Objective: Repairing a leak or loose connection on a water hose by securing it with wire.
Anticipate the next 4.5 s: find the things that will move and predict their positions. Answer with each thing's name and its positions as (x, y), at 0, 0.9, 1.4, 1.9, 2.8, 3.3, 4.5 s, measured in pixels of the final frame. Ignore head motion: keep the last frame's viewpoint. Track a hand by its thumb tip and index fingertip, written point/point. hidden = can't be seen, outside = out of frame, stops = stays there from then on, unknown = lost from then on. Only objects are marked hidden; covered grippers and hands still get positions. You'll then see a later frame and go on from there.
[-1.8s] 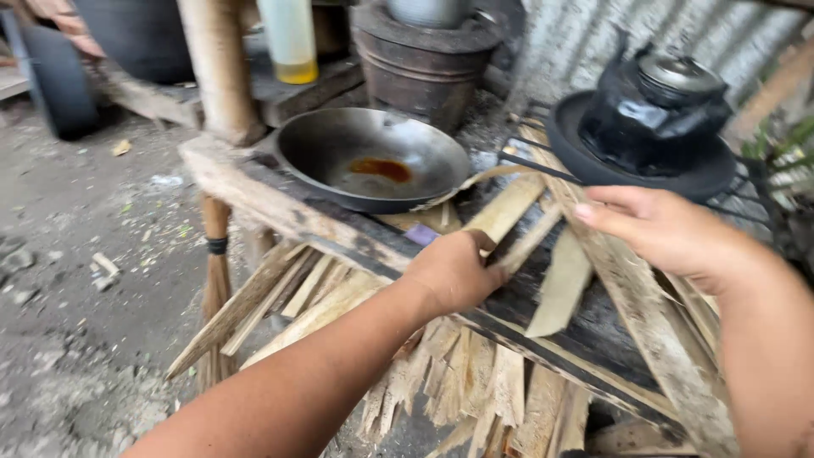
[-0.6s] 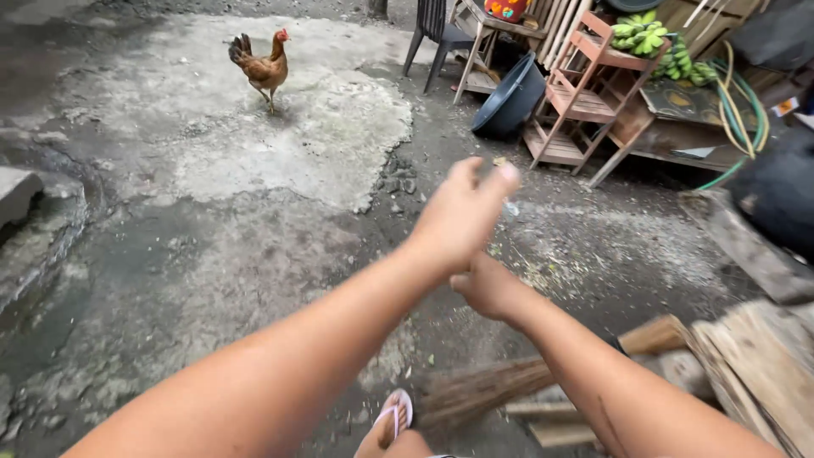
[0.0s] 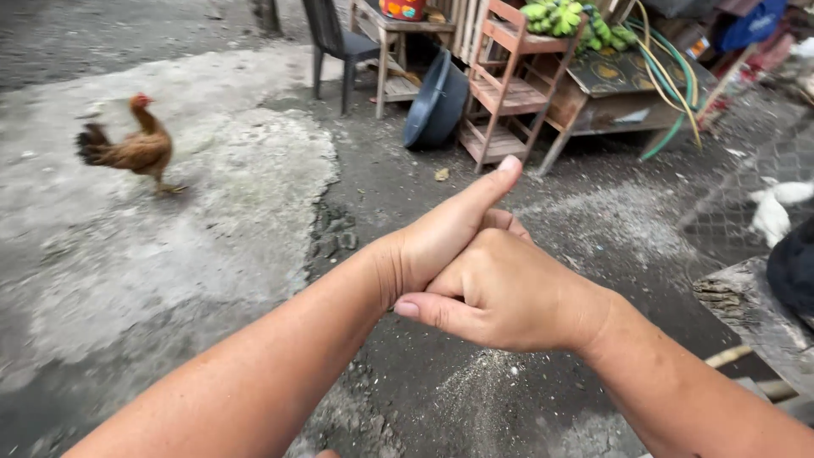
green and yellow garden hose with black wrapped joint: (684, 84) (684, 84) (684, 84) (684, 84) (684, 84) (684, 84) (677, 55)
left hand: (517, 164)/(523, 255) (591, 95)/(620, 111) (664, 60)/(679, 70) (702, 61)/(709, 67) (681, 47)/(692, 58) (651, 87)/(655, 96) (678, 36)/(678, 32)
right hand: (413, 318)/(431, 316) (714, 38)/(753, 27) unknown

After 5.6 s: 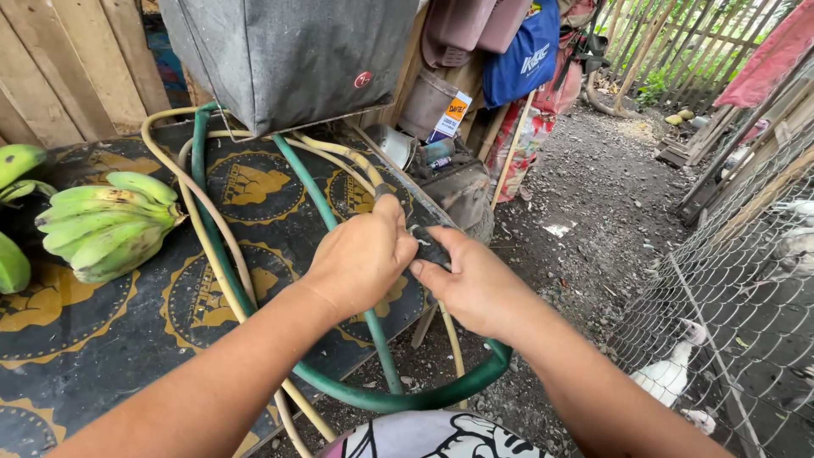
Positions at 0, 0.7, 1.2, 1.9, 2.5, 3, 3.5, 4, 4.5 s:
green and yellow garden hose with black wrapped joint: (430, 247) (431, 248) (441, 249) (432, 253) (424, 270) (412, 273) (415, 264) (412, 259) (398, 240)
left hand: (402, 235)/(389, 228) (384, 228)/(382, 243) (407, 237)/(402, 228) (400, 240)/(392, 229) (395, 241)/(396, 251) (379, 250)/(383, 258) (380, 247)/(380, 257) (377, 247)/(369, 254) (365, 241)/(352, 253)
right hand: (411, 270)/(416, 247) (414, 268)/(420, 230) (425, 263)/(436, 217) (415, 261)/(415, 228) (406, 237)/(408, 230) (390, 244)/(396, 234) (393, 225)/(394, 230) (409, 244)/(400, 244) (387, 251)/(376, 236)

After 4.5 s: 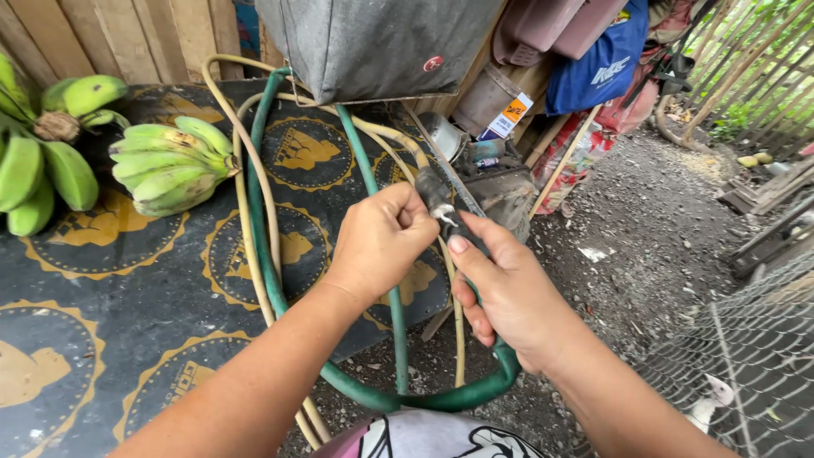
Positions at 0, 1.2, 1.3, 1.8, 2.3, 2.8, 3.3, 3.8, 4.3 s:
green and yellow garden hose with black wrapped joint: (460, 232) (425, 254) (428, 253) (435, 246) (429, 249) (431, 228) (415, 239) (397, 235) (391, 250)
left hand: (431, 224)/(413, 232) (389, 226)/(385, 209) (390, 224)/(386, 209) (401, 207)/(396, 200) (401, 222)/(396, 212) (409, 201)/(403, 209) (392, 207)/(389, 207) (371, 202)/(365, 196) (365, 224)/(358, 218)
right hand: (455, 243)/(442, 222) (409, 275)/(423, 235) (419, 274)/(424, 234) (429, 213)/(420, 210) (421, 211)/(430, 213) (427, 189)/(424, 198) (413, 199)/(414, 206) (392, 203)/(400, 196) (382, 218)/(388, 216)

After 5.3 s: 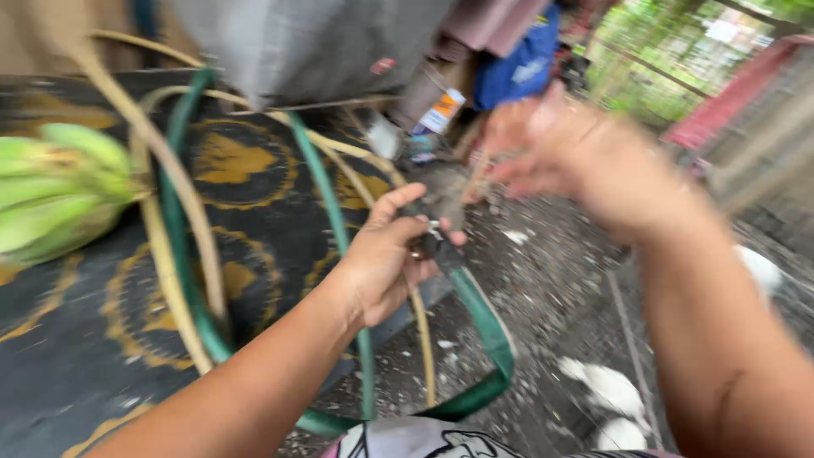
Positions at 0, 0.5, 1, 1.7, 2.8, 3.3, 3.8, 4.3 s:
green and yellow garden hose with black wrapped joint: (445, 254) (411, 223) (427, 250) (408, 244) (423, 217) (422, 226) (415, 207) (402, 190)
left hand: (431, 224)/(432, 193) (387, 175)/(397, 188) (418, 187)/(429, 220) (400, 182)/(406, 218) (408, 187)/(366, 170) (407, 212)/(408, 201) (394, 191)/(398, 172) (360, 143)/(351, 142)

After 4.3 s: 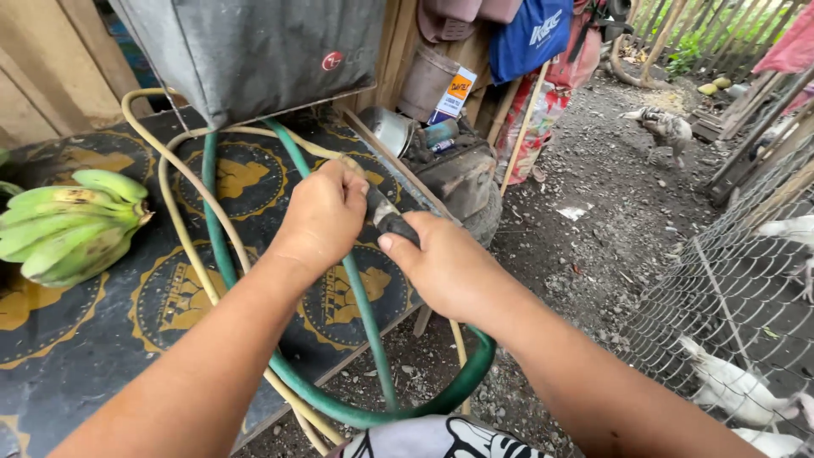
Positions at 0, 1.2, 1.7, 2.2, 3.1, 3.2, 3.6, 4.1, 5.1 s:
green and yellow garden hose with black wrapped joint: (396, 226) (382, 219) (387, 222) (386, 236) (347, 229) (354, 226) (370, 244) (379, 222) (356, 251)
left hand: (359, 188)/(355, 188) (343, 191)/(331, 191) (356, 194)/(357, 204) (358, 211)/(349, 214) (308, 212)/(311, 226) (319, 215)/(316, 225) (336, 230)/(327, 231) (323, 258)/(337, 264) (318, 235)/(343, 258)
right hand: (383, 240)/(397, 241) (356, 242)/(358, 215) (373, 248)/(380, 185) (373, 261)/(389, 201) (331, 257)/(330, 205) (335, 259)/(334, 199) (348, 274)/(358, 228) (361, 247)/(375, 194) (341, 238)/(356, 232)

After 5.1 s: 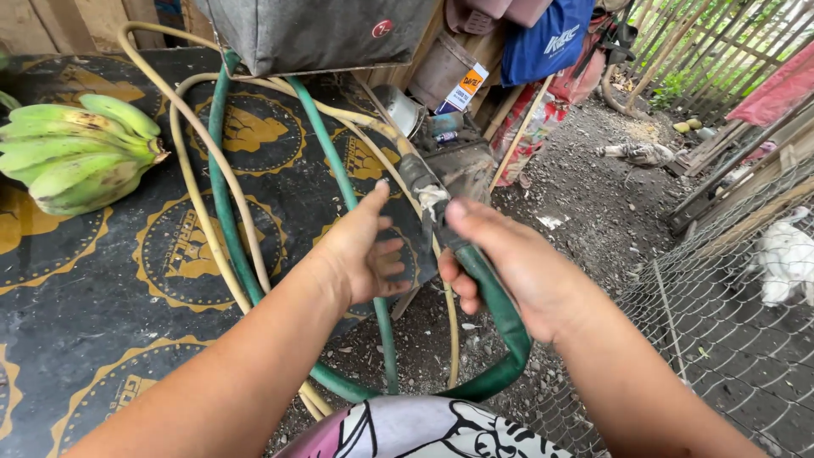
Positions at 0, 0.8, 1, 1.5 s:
green and yellow garden hose with black wrapped joint: (448, 229) (465, 238) (486, 257) (502, 260)
left hand: (387, 190)/(397, 221) (419, 181)/(462, 213) (452, 227)/(459, 217) (452, 196)/(462, 228)
right hand: (448, 213)/(445, 207) (451, 205)/(454, 166) (493, 247)/(477, 253) (496, 262)/(489, 259)

